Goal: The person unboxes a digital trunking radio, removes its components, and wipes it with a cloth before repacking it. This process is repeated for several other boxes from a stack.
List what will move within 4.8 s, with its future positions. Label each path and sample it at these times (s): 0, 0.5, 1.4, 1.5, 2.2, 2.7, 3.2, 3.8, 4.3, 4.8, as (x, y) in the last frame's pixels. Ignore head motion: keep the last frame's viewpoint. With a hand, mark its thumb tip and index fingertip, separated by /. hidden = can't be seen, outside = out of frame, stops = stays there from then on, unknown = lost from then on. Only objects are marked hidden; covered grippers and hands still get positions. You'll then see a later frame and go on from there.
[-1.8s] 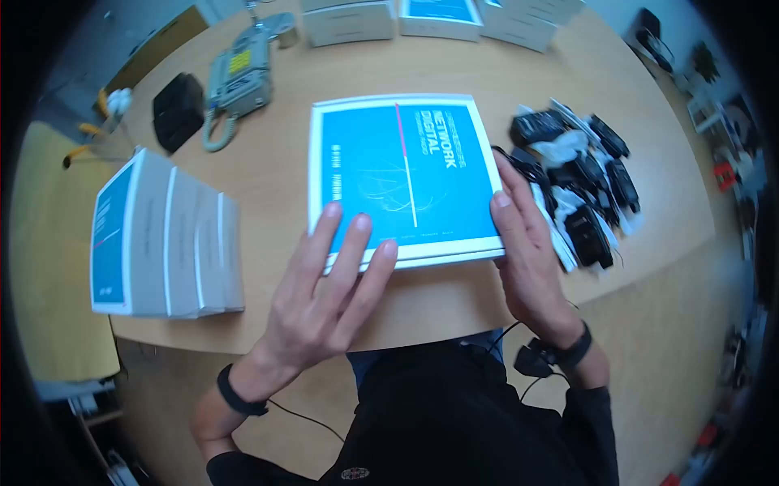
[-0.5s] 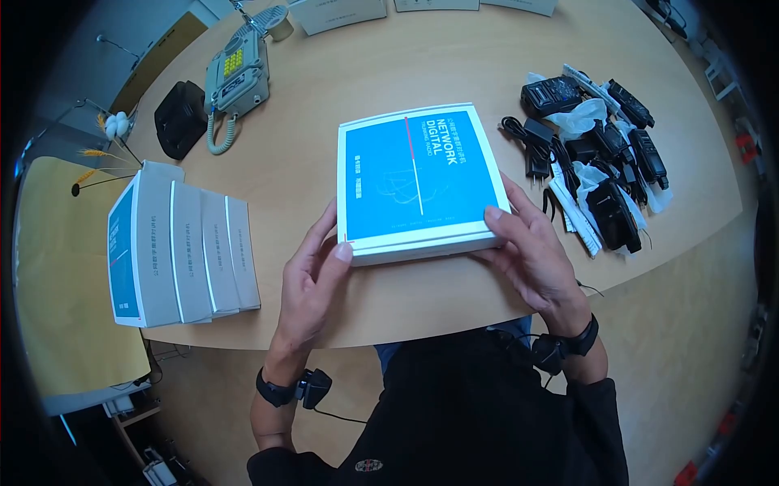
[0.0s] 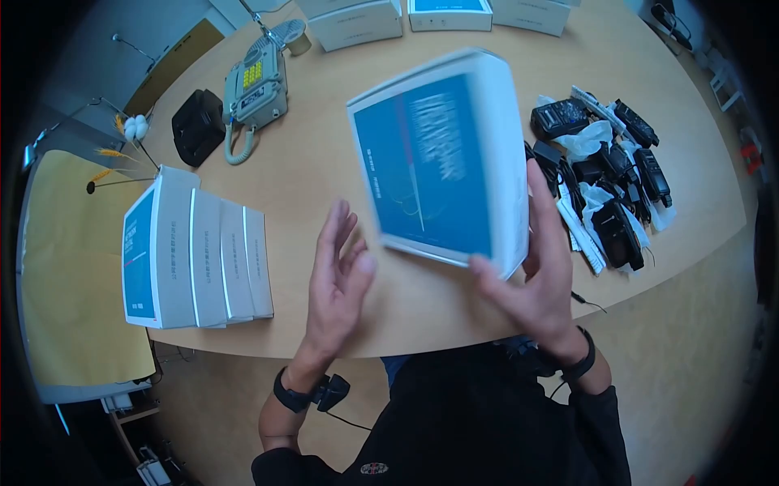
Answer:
blue and white radio box: (438, 164) (380, 187) (421, 194) (418, 197) (408, 203) (423, 183) (398, 209) (386, 213) (391, 209) (412, 189)
left hand: (368, 254)/(332, 204) (328, 245)/(346, 213) (357, 269)/(341, 217) (354, 271)/(340, 219) (392, 304)/(348, 242) (362, 259)/(359, 231) (307, 243)/(324, 223) (292, 218)/(305, 197) (306, 174)/(320, 152) (339, 191)/(344, 163)
right hand: (476, 258)/(528, 164) (391, 322)/(373, 293) (502, 193)/(486, 171) (500, 192)/(487, 167) (503, 198)/(482, 174) (492, 213)/(506, 165) (485, 216)/(500, 167) (476, 218)/(469, 194) (463, 211)/(462, 173) (494, 185)/(480, 162)

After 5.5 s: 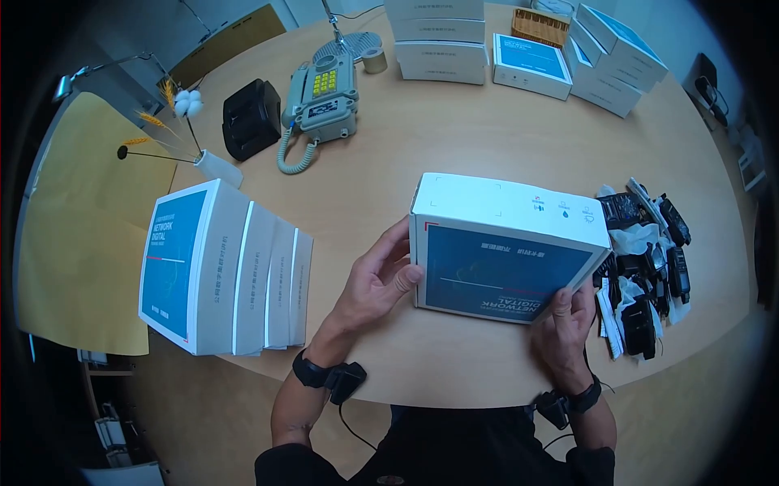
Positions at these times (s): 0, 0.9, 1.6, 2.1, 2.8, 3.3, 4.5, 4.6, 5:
blue and white radio box: (502, 249) (480, 254) (460, 260) (457, 300) (487, 268) (462, 284) (486, 257) (493, 263) (493, 263)
clear plastic insert tray: hidden hidden hidden hidden hidden (438, 204) (466, 302) (481, 314) (481, 314)
left hand: (425, 274)/(417, 219) (421, 273)/(413, 238) (397, 243)/(401, 243) (388, 249)/(402, 229) (420, 266)/(400, 210) (388, 152)/(381, 131) (471, 340)/(495, 294) (471, 341)/(496, 296) (474, 332)/(502, 292)
right hand: (562, 292)/(563, 249) (548, 284)/(560, 240) (538, 282)/(543, 246) (529, 312)/(521, 277) (523, 329)/(507, 323) (475, 393)/(499, 371) (497, 402)/(517, 357) (550, 371)/(576, 338) (579, 276)/(598, 259)

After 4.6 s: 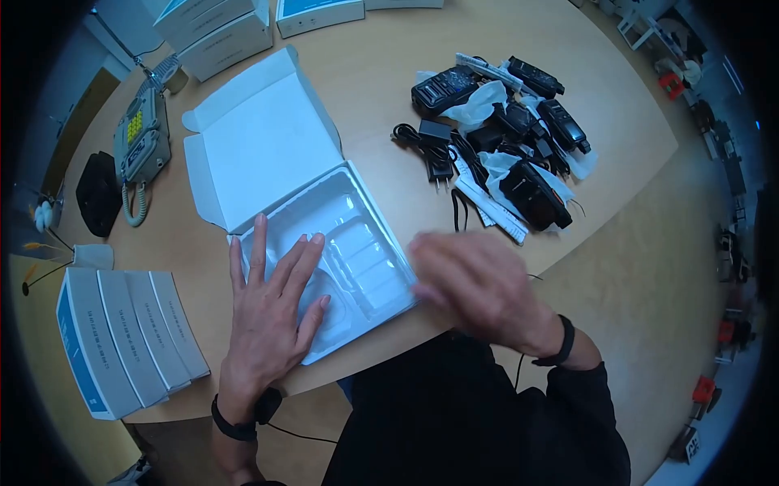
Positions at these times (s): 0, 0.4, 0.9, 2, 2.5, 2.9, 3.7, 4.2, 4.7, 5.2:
coiled black cable: (417, 143) (409, 146) (397, 171) (213, 229) (299, 233) (246, 201) (275, 213) (315, 211) stops
antenna in white wrapper: (495, 211) hidden hidden hidden (483, 205) (424, 169) (347, 203) stops
left hand: (320, 298)/(316, 240) (318, 288)/(320, 233) (364, 163)/(383, 149) (213, 246)/(211, 237) (287, 240)/(285, 237) (242, 227)/(252, 228) (259, 231)/(257, 224) (303, 260)/(302, 225) (305, 269)/(301, 221) (272, 271)/(264, 244)
right hand: (418, 295)/(419, 245) (419, 174)/(436, 147) (433, 171)/(440, 142) (352, 197)/(343, 186) (493, 222)/(509, 207) (446, 187)/(437, 182) (413, 239)/(399, 225) (471, 267)/(461, 253) (479, 102)/(471, 87) (495, 184)/(496, 174)

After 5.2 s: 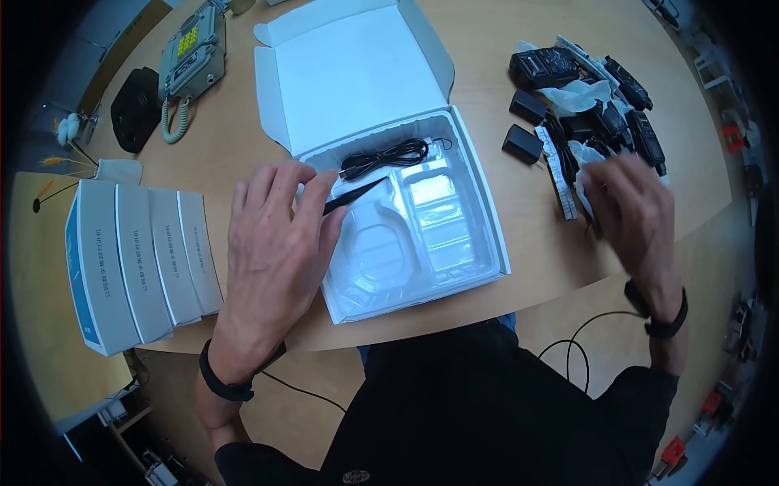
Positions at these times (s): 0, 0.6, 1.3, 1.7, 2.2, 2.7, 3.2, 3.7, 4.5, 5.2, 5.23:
black power adapter: (522, 145) (522, 145) (359, 244) (383, 258) stops
white protective sleeve: (576, 96) (576, 96) (576, 96) (576, 96) (577, 62) (545, 117) (513, 160) (496, 155) (522, 241) (531, 247) (524, 243)
black handheld radio: (614, 203) (614, 203) (614, 203) (614, 203) (614, 203) (614, 203) (614, 203) (619, 179) (536, 354) (525, 350) (526, 350)
black handheld radio: (543, 68) (543, 68) (543, 68) (543, 68) (527, 55) (514, 40) stops
left hand: (329, 213)/(328, 179) (351, 199)/(343, 188) (384, 316)/(305, 242) (395, 308)/(385, 262) (403, 319)/(375, 262) (567, 108)/(496, 97) (500, 150)/(493, 106) (494, 122)/(477, 109) (524, 244)/(514, 232) (522, 306)/(539, 302) (521, 308)/(538, 304)
right hand: (591, 180)/(595, 170) (558, 217)/(560, 202) (366, 276)/(373, 234) (607, 115)/(603, 97) (600, 50)/(600, 53) (587, 149)/(600, 140) (661, 204)/(659, 190) (609, 196)/(632, 162) (538, 394)/(571, 261) (542, 372)/(524, 284) (541, 373)/(523, 283)

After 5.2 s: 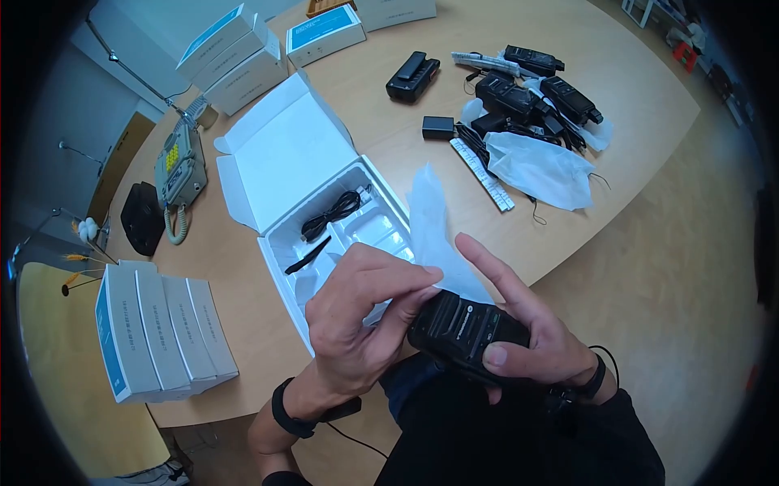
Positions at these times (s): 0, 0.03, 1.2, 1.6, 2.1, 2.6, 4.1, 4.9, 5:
white protective sleeve: (436, 237) (435, 238) (366, 241) (324, 272) (290, 285) (270, 300) (255, 417) (265, 413) (271, 415)
black handheld radio: (469, 334) (469, 333) (459, 315) (447, 307) (389, 321) (336, 341) (236, 349) (245, 330) (253, 329)
left hand: (432, 287)/(430, 273) (431, 289)/(429, 275) (393, 328)/(400, 312) (381, 341)/(383, 329) (355, 375)/(346, 362) (291, 374)/(266, 365) (288, 393)/(260, 334) (175, 342)/(250, 292) (180, 339)/(260, 293)
right hand: (481, 347)/(451, 274) (479, 349)/(449, 273) (441, 351)/(437, 256) (451, 333)/(409, 266) (387, 379)/(356, 276) (348, 378)/(295, 316) (187, 363)/(229, 303) (317, 380)/(277, 390) (318, 393)/(290, 398)

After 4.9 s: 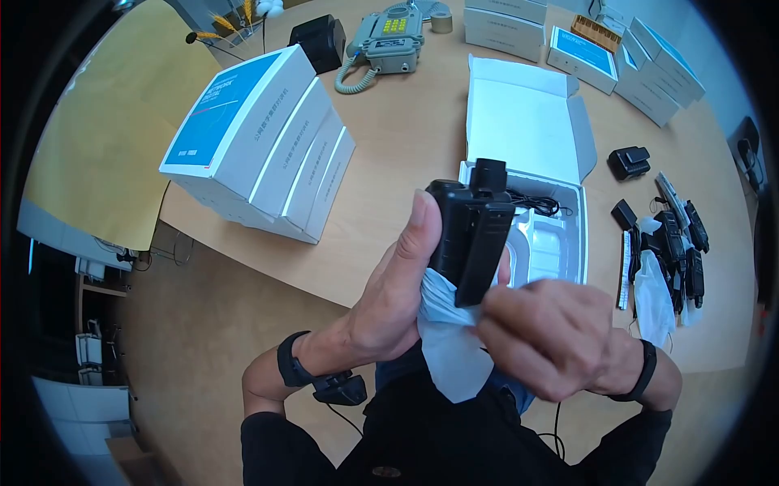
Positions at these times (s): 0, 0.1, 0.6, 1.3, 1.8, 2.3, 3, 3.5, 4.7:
white protective sleeve: (453, 334) (454, 339) (455, 327) (474, 330) (548, 277) (571, 203) (588, 178) (595, 150) (583, 197)
black handheld radio: (469, 239) (473, 245) (471, 236) (493, 247) (545, 169) (597, 132) (604, 127) (614, 129) (604, 169)
left hand: (388, 185)/(503, 216) (398, 188)/(500, 223) (400, 181)/(501, 202) (444, 196)/(512, 222) (561, 273)/(567, 142) (575, 202)/(622, 185) (608, 209)/(615, 93) (606, 176)/(594, 63) (592, 229)/(620, 212)
right hand: (496, 331)/(486, 320) (486, 341)/(483, 334) (499, 302)/(508, 272) (493, 344)/(510, 311) (573, 186)/(586, 174) (620, 183)/(650, 149) (660, 146)/(684, 126) (619, 164)/(643, 153) (642, 166)/(672, 152)

